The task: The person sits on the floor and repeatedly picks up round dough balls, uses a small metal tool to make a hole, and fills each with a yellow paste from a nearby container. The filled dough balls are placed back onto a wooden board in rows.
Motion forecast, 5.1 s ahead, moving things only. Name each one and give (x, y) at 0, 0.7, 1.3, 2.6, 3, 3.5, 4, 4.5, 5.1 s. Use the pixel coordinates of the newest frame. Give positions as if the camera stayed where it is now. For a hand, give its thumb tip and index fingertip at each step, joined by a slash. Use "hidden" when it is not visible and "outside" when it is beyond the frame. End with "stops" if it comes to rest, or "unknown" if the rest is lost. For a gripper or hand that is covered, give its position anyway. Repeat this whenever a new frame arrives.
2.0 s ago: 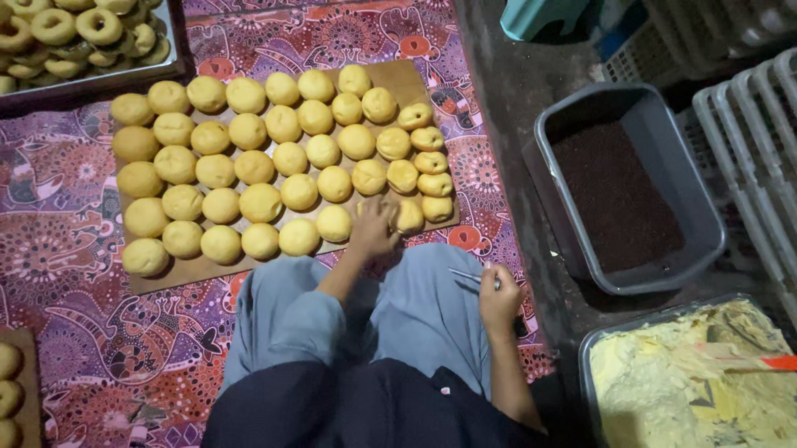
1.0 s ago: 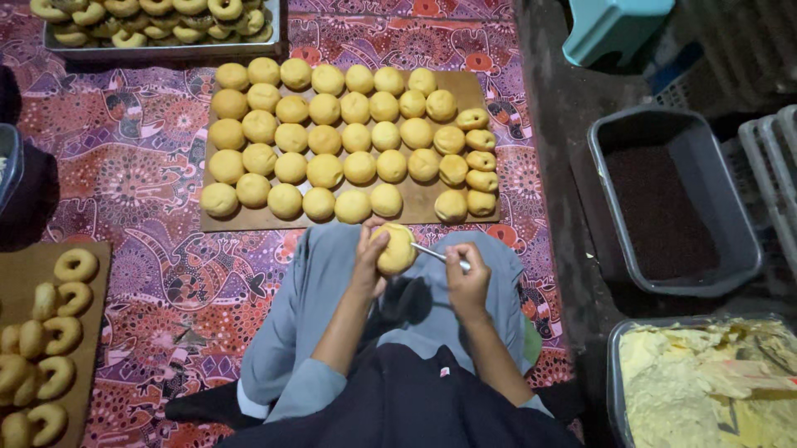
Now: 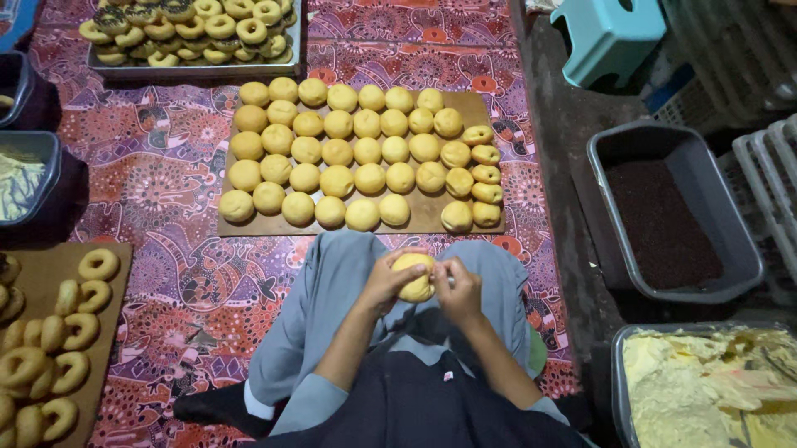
small metal tool: (442, 277) (440, 279) (440, 279) (507, 266) (499, 281) (465, 296) (473, 301) (478, 300) (471, 279)
round yellow dough ball: (415, 276) (411, 280) (414, 286) (430, 216) stops
round yellow dough ball: (395, 209) (395, 209) (395, 209) (395, 209) (395, 209) (395, 209) (395, 209) (395, 209) (398, 227)
left hand: (423, 267)/(425, 255) (423, 266)/(423, 258) (410, 259)/(419, 261) (432, 239)/(443, 216) (414, 290)/(412, 278) (458, 436)/(478, 427) (557, 423)/(542, 352) (388, 225)/(388, 218) (408, 237)/(391, 218)
right hand: (439, 264)/(442, 270) (435, 264)/(432, 272) (432, 265)/(429, 272) (520, 254)/(520, 259) (513, 269)/(511, 274) (478, 283)/(474, 296) (484, 287)/(480, 299) (492, 287)/(486, 299) (472, 266)/(468, 275)

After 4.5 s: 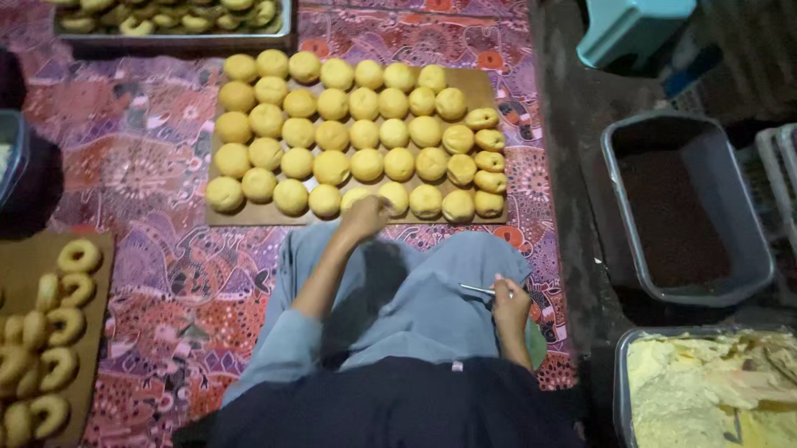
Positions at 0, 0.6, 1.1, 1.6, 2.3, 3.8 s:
small metal tool: (482, 290) (477, 269) (436, 264) (438, 282) (436, 285) (501, 258)
round yellow dough ball: (394, 198) (402, 211) (389, 262) (408, 280) (410, 294) (405, 193)
left hand: (393, 211)/(393, 204) (412, 222)/(395, 202) (374, 243)/(381, 231) (414, 263)/(416, 251) (415, 268)/(419, 263) (403, 211)/(411, 185)
right hand: (498, 277)/(491, 289) (479, 256)/(474, 265) (449, 259)/(448, 265) (434, 269)/(436, 276) (423, 271)/(425, 282) (519, 246)/(518, 252)

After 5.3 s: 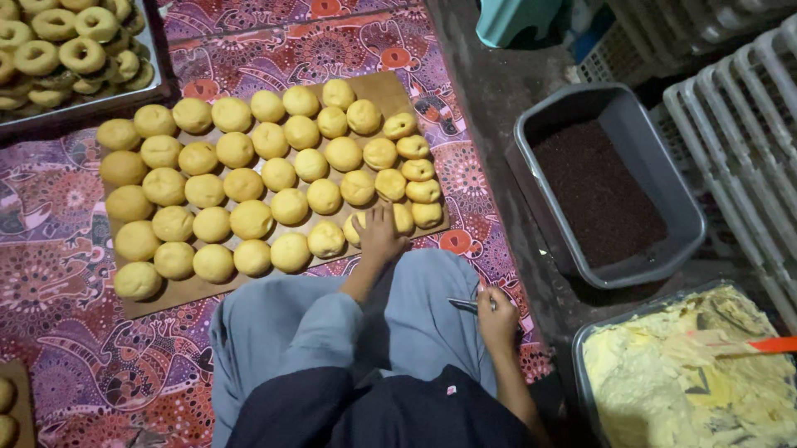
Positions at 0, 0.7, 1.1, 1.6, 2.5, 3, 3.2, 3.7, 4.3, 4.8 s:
small metal tool: (470, 304) (445, 295) (396, 286) (338, 295) hidden hidden hidden hidden hidden (425, 228)
round yellow dough ball: (290, 251) (288, 244) (308, 253) (289, 310) (326, 344) (327, 349) (323, 344) (327, 335) (331, 322) (290, 272)
left hand: (406, 239)/(387, 204) (298, 248)/(272, 238) (317, 256)/(296, 245) (261, 294)/(281, 278) (324, 310)/(327, 296) (326, 312)/(327, 301) (322, 310)/(324, 297) (317, 302)/(323, 292) (329, 297)/(326, 283) (307, 281)/(298, 244)
right hand: (482, 290)/(481, 294) (457, 282)/(459, 288) (407, 273)/(408, 282) (350, 279)/(351, 283) (346, 319)/(352, 324) (337, 317)/(346, 324) (337, 309)/(344, 314) (339, 296)/(343, 301) (342, 285)/(348, 291) (417, 223)/(422, 227)

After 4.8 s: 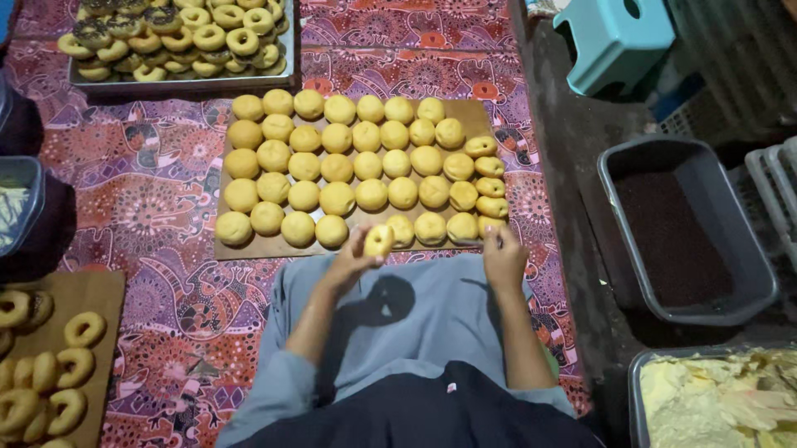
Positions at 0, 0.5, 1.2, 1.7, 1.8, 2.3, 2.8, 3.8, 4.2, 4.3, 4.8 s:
small metal tool: (496, 236) (483, 263) (481, 264) (479, 267) (479, 266) (418, 259) (417, 278) (428, 283) (425, 277) (423, 278) (418, 279)
round yellow dough ball: (377, 243) (365, 210) (371, 229) (363, 229) stops
round yellow dough ball: (331, 231) (331, 231) (331, 231) (335, 229) (337, 232) (364, 252) (370, 280) (397, 293) stops
left hand: (381, 260)/(377, 228) (366, 231)/(368, 196) (368, 249)/(364, 214) (343, 233)/(320, 224) (347, 234)/(325, 220) (355, 247)/(351, 232) (353, 257)/(367, 249) (396, 269)/(399, 261) (394, 269)/(396, 263) stops
right hand: (490, 230)/(492, 235) (495, 255)/(494, 257) (491, 256)/(494, 262) (491, 257)/(493, 260) (491, 257)/(493, 259) (428, 257)/(425, 260) (427, 272)/(425, 277) (421, 269)/(422, 278) (419, 263)/(421, 273) (417, 265)/(416, 275) (407, 268)/(407, 275)

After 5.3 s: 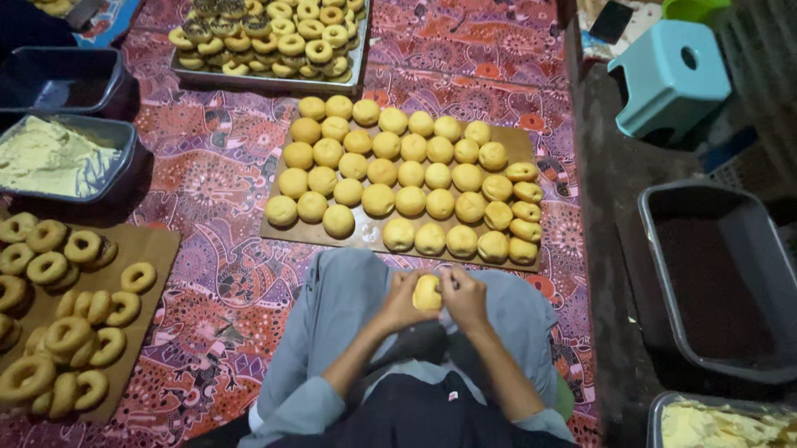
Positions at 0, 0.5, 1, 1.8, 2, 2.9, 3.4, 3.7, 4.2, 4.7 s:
small metal tool: (450, 283) (505, 307) (502, 304) (503, 306) (501, 304) (436, 312) (379, 319) (438, 282) (438, 287) (421, 267)
round yellow dough ball: (427, 294) (370, 229) stops
round yellow dough ball: (339, 221) (339, 221) (339, 221) (344, 214) (341, 221) (340, 237) (379, 256) (387, 268) (406, 276) (392, 276)
left hand: (435, 316)/(424, 271) (371, 247)/(375, 215) (366, 242)/(376, 219) (360, 231)/(353, 218) (334, 223)/(318, 232) (323, 228)/(327, 218) (354, 230)/(370, 224) (362, 241)/(379, 230) (397, 247)/(406, 237) (397, 246)/(401, 241)
right hand: (445, 271)/(448, 273) (520, 295)/(521, 299) (518, 298)/(519, 305) (517, 298)/(519, 305) (517, 297)/(518, 305) (572, 256)/(578, 255) (395, 310)/(391, 313) (454, 279)/(453, 285) (451, 277)/(450, 280) (411, 259)/(415, 271)

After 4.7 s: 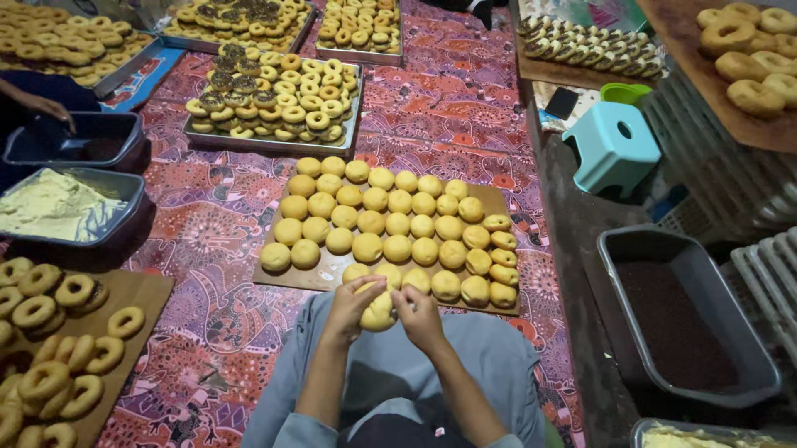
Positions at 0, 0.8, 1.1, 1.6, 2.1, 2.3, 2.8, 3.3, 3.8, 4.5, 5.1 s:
small metal tool: (403, 301) hidden hidden hidden hidden hidden hidden (419, 271) (443, 309) (438, 298) (445, 313)
round yellow dough ball: (376, 307) (391, 303) (390, 303) (390, 304) (388, 300) (385, 295) (384, 296) (375, 276) (326, 284) (333, 273) (328, 275)
left hand: (381, 282)/(384, 279) (383, 280)/(389, 277) (392, 279)/(397, 280) (390, 280)/(396, 280) (384, 277)/(391, 276) (378, 275)/(385, 273) (375, 281)/(382, 276) (383, 292)/(378, 259) (329, 292)/(324, 270) (329, 279)/(319, 260) (311, 248)/(293, 263)
right hand: (393, 293)/(397, 306) (416, 283)/(418, 295) (407, 286)/(411, 298) (408, 287)/(410, 299) (402, 284)/(405, 294) (404, 274)/(405, 284) (404, 275)/(406, 286) (432, 256)/(432, 256) (455, 293)/(455, 298) (447, 293)/(448, 298) (456, 299)/(456, 308)

